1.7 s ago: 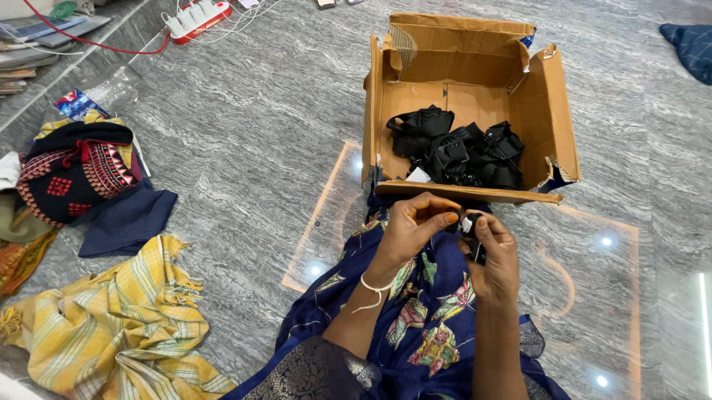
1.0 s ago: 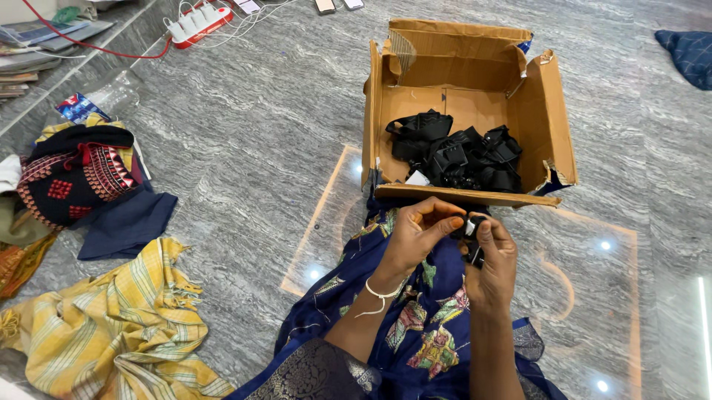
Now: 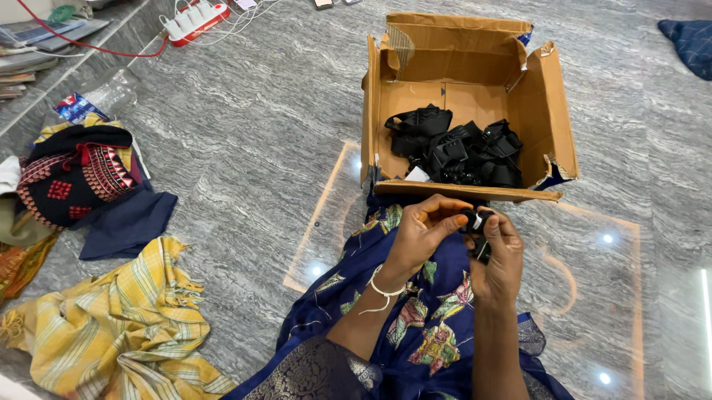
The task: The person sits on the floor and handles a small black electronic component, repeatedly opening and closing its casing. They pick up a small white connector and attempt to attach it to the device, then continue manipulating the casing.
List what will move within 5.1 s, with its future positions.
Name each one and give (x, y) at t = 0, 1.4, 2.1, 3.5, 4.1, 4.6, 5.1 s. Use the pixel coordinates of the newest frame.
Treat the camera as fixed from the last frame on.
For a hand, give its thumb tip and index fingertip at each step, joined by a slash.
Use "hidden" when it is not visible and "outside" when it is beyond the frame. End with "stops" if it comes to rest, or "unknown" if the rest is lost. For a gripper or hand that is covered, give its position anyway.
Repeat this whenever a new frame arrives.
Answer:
small black plastic mount with metal screw and white tag: (476, 221) (474, 218) (475, 224) (483, 223) (453, 215) stops
left hand: (463, 221)/(467, 206) (472, 227)/(472, 205) (467, 224)/(466, 209) (487, 241)/(484, 214) (465, 225)/(463, 204) (455, 219)/(452, 198) (457, 230)/(455, 199)
right hand: (495, 218)/(485, 213) (486, 222)/(483, 215) (490, 221)/(480, 217) (502, 220)/(507, 207) (464, 232)/(470, 221) stops

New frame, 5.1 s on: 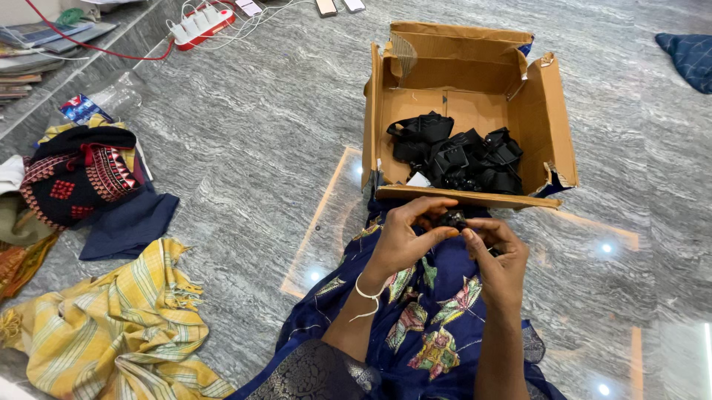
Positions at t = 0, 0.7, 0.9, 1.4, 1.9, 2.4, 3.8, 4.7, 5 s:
small black plastic mount with metal screw and white tag: (453, 219) (461, 230) (469, 231) (471, 230) (470, 226) (472, 226) (464, 223) (471, 227) (472, 224)
left hand: (455, 234)/(453, 203) (460, 243)/(454, 218) (461, 242)/(463, 220) (456, 237)/(461, 216) (453, 235)/(456, 213) (458, 236)/(462, 212) (451, 222)/(450, 203) (459, 235)/(466, 215) (456, 232)/(459, 207)
right hand: (466, 233)/(469, 222) (475, 231)/(478, 224) (484, 229)/(485, 225) (486, 231)/(489, 227) (487, 231)/(488, 227) (490, 229)/(488, 227) (467, 236)/(479, 217) (477, 233)/(484, 215) (473, 236)/(481, 215)

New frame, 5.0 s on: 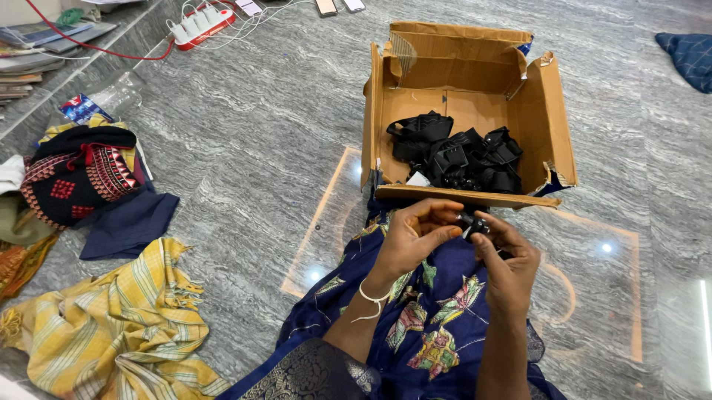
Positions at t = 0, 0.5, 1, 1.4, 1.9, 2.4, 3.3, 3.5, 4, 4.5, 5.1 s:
small black plastic mount with metal screw and white tag: (472, 224) (469, 224) (461, 219) (467, 228) (469, 229) (475, 232) (463, 226) (463, 227) (454, 227) (457, 223) (459, 221)
small black plastic mount with white strip: (504, 254) (499, 256) (494, 256) (490, 254) (495, 256) hidden hidden hidden hidden hidden hidden
left hand: (456, 232)/(459, 208) (460, 234)/(466, 212) (449, 230)/(454, 202) (450, 231)/(453, 217) (451, 232)/(458, 215) (464, 254)/(473, 222) (455, 233)/(461, 213) (454, 233)/(460, 212) (448, 230)/(457, 214) (451, 232)/(456, 208) (448, 227)/(449, 192)
right hand: (473, 237)/(481, 216) (470, 234)/(482, 217) (465, 237)/(478, 216) (459, 240)/(472, 223) (471, 235)/(474, 229) (479, 235)/(481, 232) (466, 238)/(466, 222) (466, 240)/(467, 229) (456, 236)/(458, 225) (460, 236)/(465, 226) (459, 237)/(460, 230)

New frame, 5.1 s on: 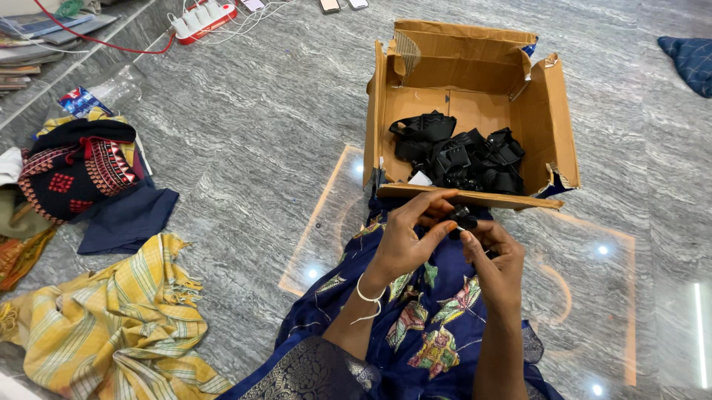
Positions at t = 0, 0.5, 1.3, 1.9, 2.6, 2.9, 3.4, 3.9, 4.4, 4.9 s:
small black plastic mount with metal screw and white tag: (464, 219) (470, 220) (463, 233) (464, 236) (467, 236) (471, 236) (472, 226) (469, 224) (471, 234) (473, 245)
small black plastic mount with white strip: hidden hidden (489, 258) (492, 258) (498, 259) (507, 258) (505, 257) (498, 256) stops
left hand: (453, 225)/(455, 190) (459, 238)/(469, 202) (456, 247)/(470, 214) (460, 252)/(467, 217) (458, 253)/(472, 217) (457, 241)/(471, 220) (464, 243)/(472, 213) (456, 239)/(461, 208) (454, 246)/(463, 220) (456, 255)/(467, 231)
right hand: (464, 235)/(465, 228) (472, 233)/(473, 224) (452, 255)/(476, 211) (453, 258)/(475, 216) (460, 255)/(479, 226) (473, 250)/(488, 237) (475, 241)/(490, 230) (465, 244)/(490, 215) (476, 248)/(481, 240) (480, 257)/(480, 249)

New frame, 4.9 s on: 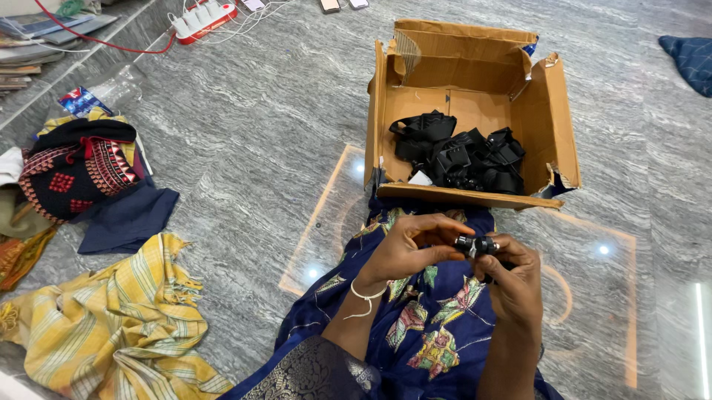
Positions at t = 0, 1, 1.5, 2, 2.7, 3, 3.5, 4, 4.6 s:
small black plastic mount with metal screw and white tag: (475, 246) (478, 238) (520, 232) (539, 242) (516, 237) (520, 237) (542, 236) (524, 233) (490, 230)
small black plastic mount with white strip: (502, 261) (496, 260) (501, 267) (508, 268) (493, 258) (494, 251) (478, 222) (447, 211) (445, 210)
left hand: (458, 256)/(469, 231) (457, 240)/(463, 224) (473, 262)/(476, 234) (497, 284)/(508, 236) (497, 275)/(510, 235) (503, 268)/(516, 241) (485, 235)/(493, 208) (451, 210)/(462, 190) (451, 215)/(458, 197)
right hand: (482, 258)/(482, 249) (466, 245)/(471, 227) (519, 237)/(510, 229) (539, 247)/(528, 236) (509, 237)/(510, 230) (512, 236)/(512, 229) (538, 236)/(535, 226) (531, 234)/(519, 226) (488, 228)/(482, 216)

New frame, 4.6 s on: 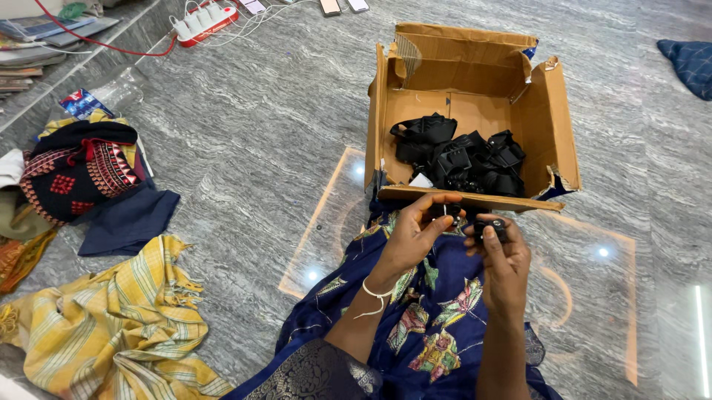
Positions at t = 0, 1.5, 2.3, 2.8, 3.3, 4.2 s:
small black plastic mount with metal screw and white tag: (491, 231) (488, 238) (506, 243) (505, 244) stops
small black plastic mount with white strip: (445, 211) (463, 222) (477, 225) stops
left hand: (451, 217)/(458, 198) (459, 222)/(463, 213) (471, 236)/(478, 215) stops
right hand: (488, 230)/(482, 217) (462, 237)/(469, 227) (483, 238)/(487, 228) (482, 240)/(486, 230) (477, 242)/(482, 232) (470, 244)/(481, 233)

